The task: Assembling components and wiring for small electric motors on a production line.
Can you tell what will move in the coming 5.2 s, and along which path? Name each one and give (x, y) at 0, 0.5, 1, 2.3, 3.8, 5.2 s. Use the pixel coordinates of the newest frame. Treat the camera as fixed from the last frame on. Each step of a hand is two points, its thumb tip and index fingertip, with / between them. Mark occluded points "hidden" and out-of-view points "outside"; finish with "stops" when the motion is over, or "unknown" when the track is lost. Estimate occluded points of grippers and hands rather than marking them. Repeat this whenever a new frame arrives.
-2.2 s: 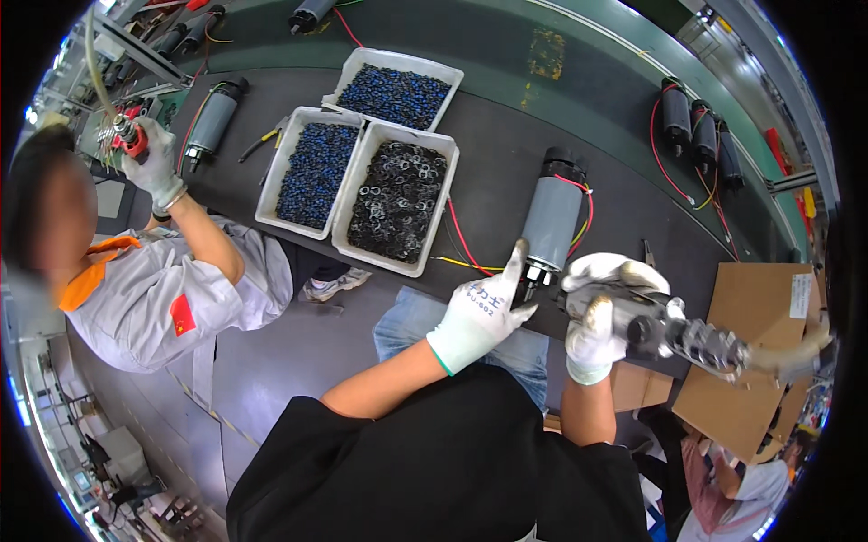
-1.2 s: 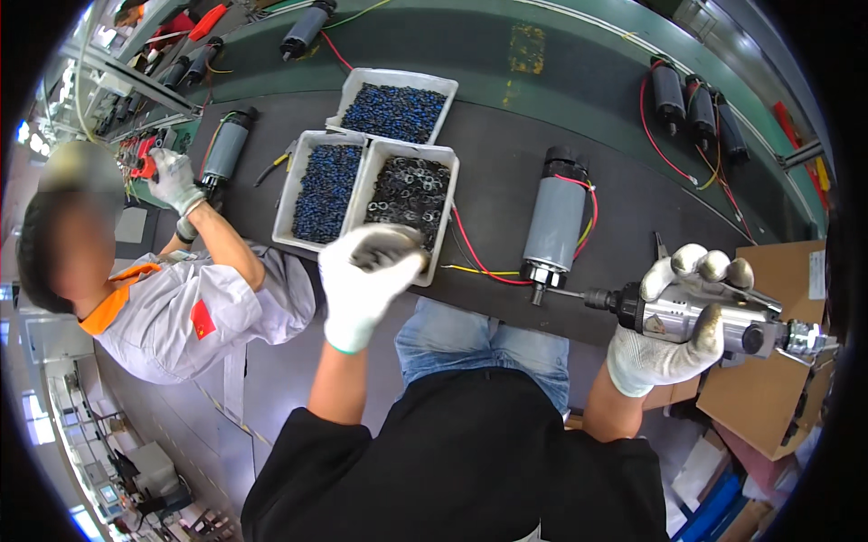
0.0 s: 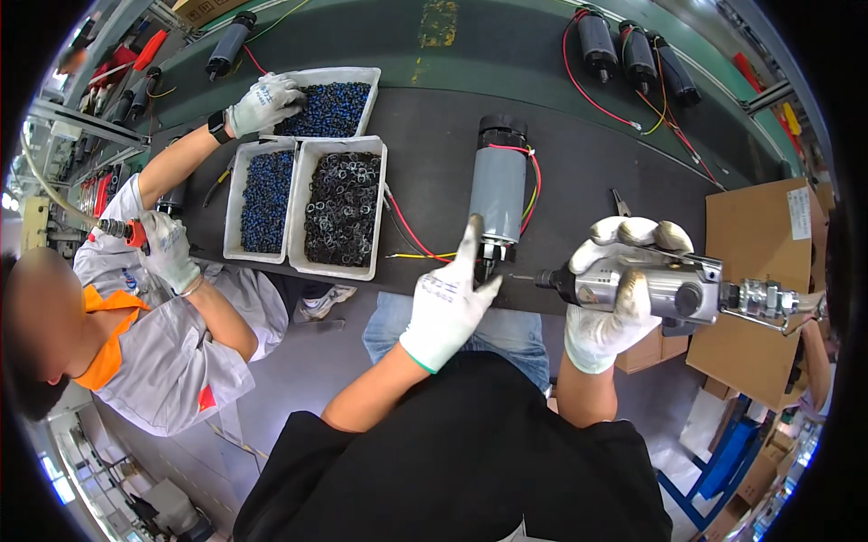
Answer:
silver pneumatic screwdriver: (637, 289) (596, 266) (589, 265) (558, 303) (590, 164) (590, 164)
gray cylindrical motor with wires: (498, 192) (475, 191) (476, 192) hidden (485, 191) (485, 191)
blue-handled pliers: (621, 206) (621, 206) (621, 206) (621, 206) (621, 206) (580, 295)
left hand: (493, 285)/(466, 217) (473, 266)/(462, 237) (470, 269)/(435, 233) unknown
right hand: (628, 284)/(667, 218) (562, 253)/(601, 203) (559, 246)/(597, 202) (519, 285)/(563, 242) (598, 228)/(628, 203) (577, 311)/(591, 304)

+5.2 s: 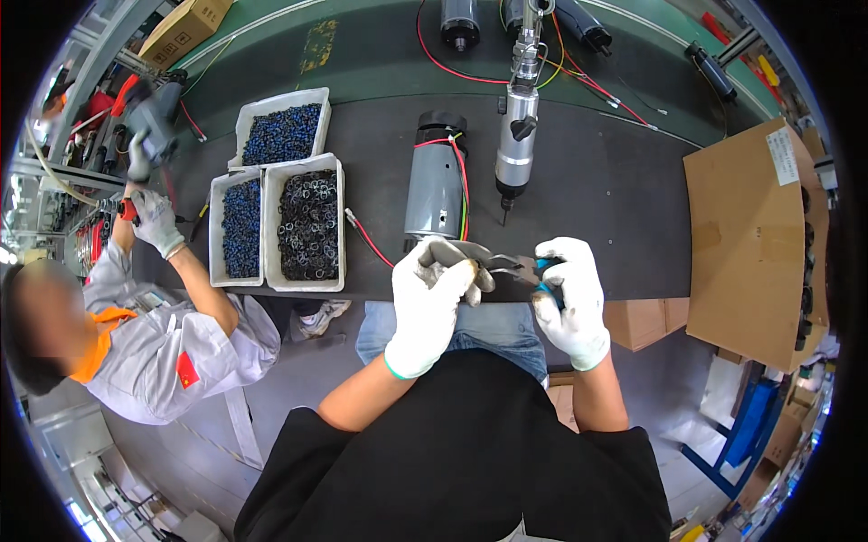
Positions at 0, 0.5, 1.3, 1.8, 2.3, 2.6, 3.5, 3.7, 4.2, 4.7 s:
gray cylindrical motor with wires: (435, 187) (435, 187) (435, 187) (435, 187) (435, 187) (435, 187) (398, 204) (429, 245) (480, 276) hidden
blue-handled pliers: (534, 272) (532, 276) (524, 279) (529, 274) (513, 255) (521, 249) (564, 295) (549, 280) (554, 280) (557, 275)
left hand: (466, 259)/(460, 264) (476, 261)/(475, 263) (479, 266)/(477, 267) (480, 260)/(481, 260) (455, 240)/(455, 238) (424, 214)/(406, 190) (423, 231)/(389, 178) (459, 276)/(415, 215) (492, 302)/(444, 222) unknown
right hand: (544, 289)/(553, 280) (534, 296)/(548, 285) (523, 299)/(530, 275) (523, 293)/(534, 273) (501, 272)/(516, 260) (500, 264)/(515, 261) (541, 313)/(567, 294) (558, 307)/(576, 281) (581, 292)/(594, 281) (590, 284)/(598, 276)

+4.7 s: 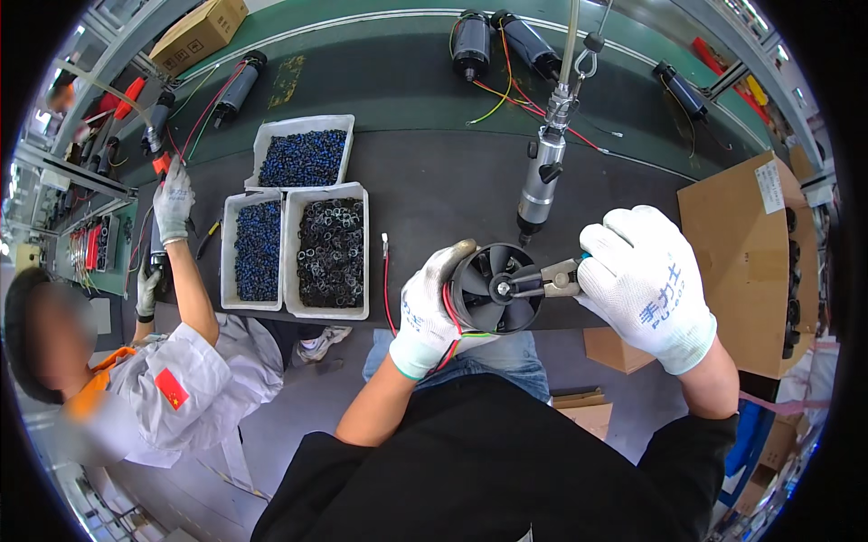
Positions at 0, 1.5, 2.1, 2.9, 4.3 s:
silver pneumatic screwdriver: (542, 179) (542, 179) (521, 160) (634, 255) (631, 198)
gray cylindrical motor with wires: hidden (371, 46) (280, 76) stops
gray cylindrical motor with wires: (471, 45) (471, 45) (410, 40) (480, 226) (505, 231)
blue-handled pliers: (562, 279) (595, 239) (600, 231) stops
right hand: (587, 288)/(593, 280) (592, 257)/(605, 250) (502, 209)/(530, 167) (582, 247)/(591, 211) (671, 203)/(645, 133)

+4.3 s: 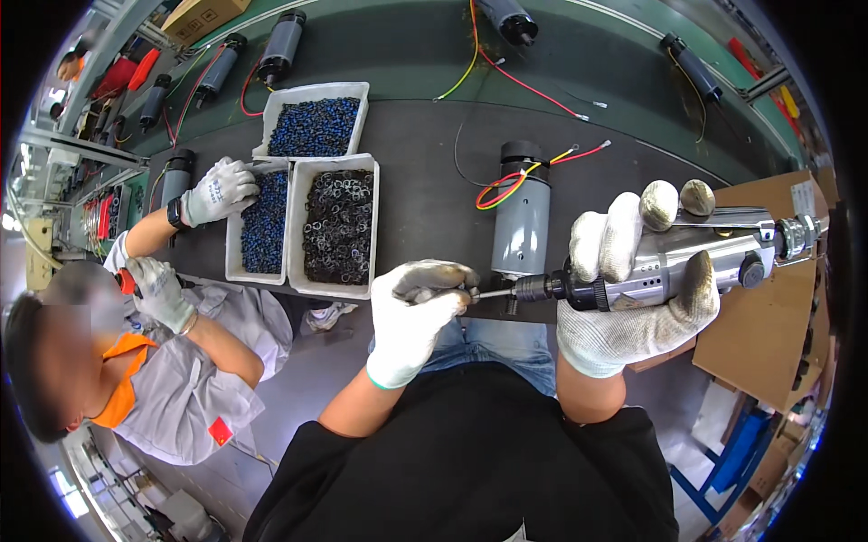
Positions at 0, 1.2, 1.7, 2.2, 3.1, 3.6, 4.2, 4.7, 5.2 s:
silver pneumatic screwdriver: (665, 268) (665, 305) (658, 307) (662, 330) (602, 328) (594, 333) (603, 324) (659, 343) (653, 332)
gray cylindrical motor with wires: (521, 224) (521, 224) (521, 224) (525, 225) (516, 224) (519, 225) (516, 229) (504, 226) (522, 246)
left hand: (458, 297)/(445, 273) (490, 348)/(467, 334) (490, 346)/(467, 339) (519, 312)/(479, 237) (507, 304)/(475, 250) (513, 306)/(480, 250) (515, 309)/(477, 249) (495, 301)/(469, 251) (338, 120)/(333, 107)
right hand: (710, 273)/(703, 170) (707, 337)/(704, 239) (692, 332)/(694, 227) (658, 353)/(684, 272) (550, 342)/(588, 279) (532, 348)/(569, 284) (549, 349)/(578, 285) (636, 366)/(672, 302) (635, 354)/(664, 295)

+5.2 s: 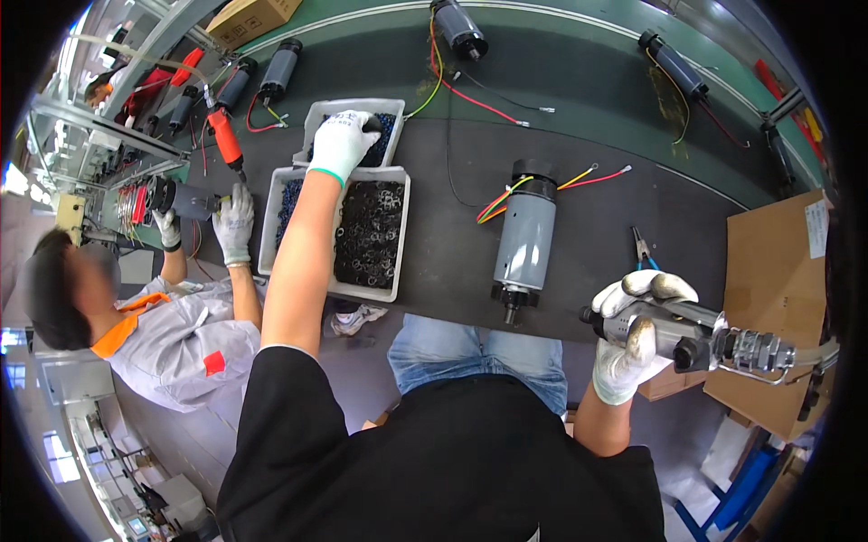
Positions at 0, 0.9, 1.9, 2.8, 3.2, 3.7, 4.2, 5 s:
silver pneumatic screwdriver: (660, 332) (680, 356) (678, 353) (592, 338) (585, 330) (633, 309) (624, 250) (587, 193)
left hand: (374, 136)/(370, 124) (454, 248)/(443, 223) (509, 340)/(519, 315) (521, 329)/(493, 260) (521, 328)/(491, 259) (448, 302)/(439, 271) (373, 269)/(370, 259) (353, 236)/(351, 232)
right hand: (639, 331)/(664, 276) (689, 356)/(705, 280) (717, 382)/(739, 283) (567, 339)/(596, 288) (561, 329)/(587, 283) (635, 296)/(665, 258) (606, 232)/(626, 209) (644, 301)/(666, 276)

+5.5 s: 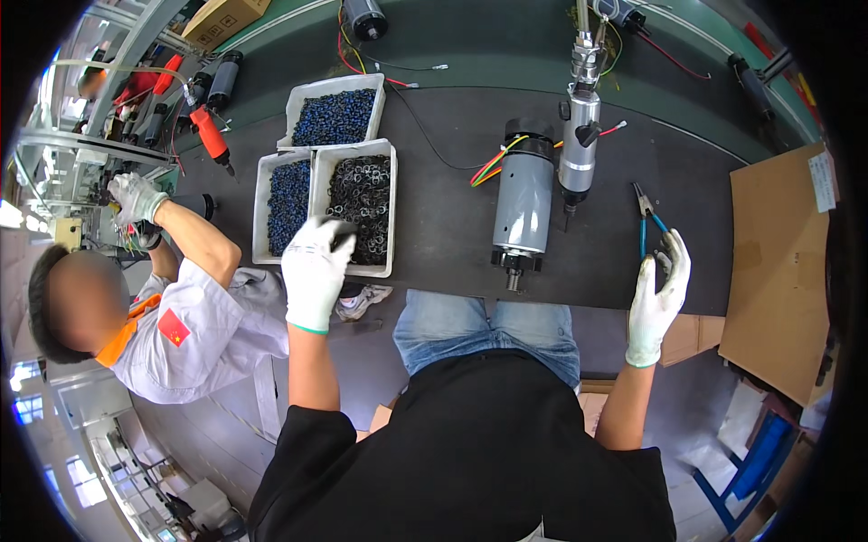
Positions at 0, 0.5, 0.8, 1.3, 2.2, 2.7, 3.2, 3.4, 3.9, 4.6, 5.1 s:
blue-handled pliers: (647, 214) (647, 214) (659, 220) (652, 210) (554, 232) (528, 283) (519, 297) (518, 287) (523, 254) (536, 248) (541, 252)
left hand: (353, 237)/(347, 229) (377, 239)/(370, 234) (368, 230)/(362, 227) (395, 200)/(402, 190) (506, 238)/(508, 225) (475, 233)/(484, 235) (480, 243)/(486, 242) (480, 243)/(487, 242) (480, 235)/(486, 237) (496, 237)/(498, 235) (492, 233)/(497, 232)
right hand: (652, 258)/(673, 232) (653, 258)/(673, 231) (638, 254)/(657, 238) (654, 226)/(668, 219) (539, 253)/(532, 241) (547, 281)/(557, 266) (544, 285)/(553, 273) (541, 285)/(550, 271) (538, 282)/(548, 268) (539, 269)/(546, 250) (538, 274)/(545, 257)

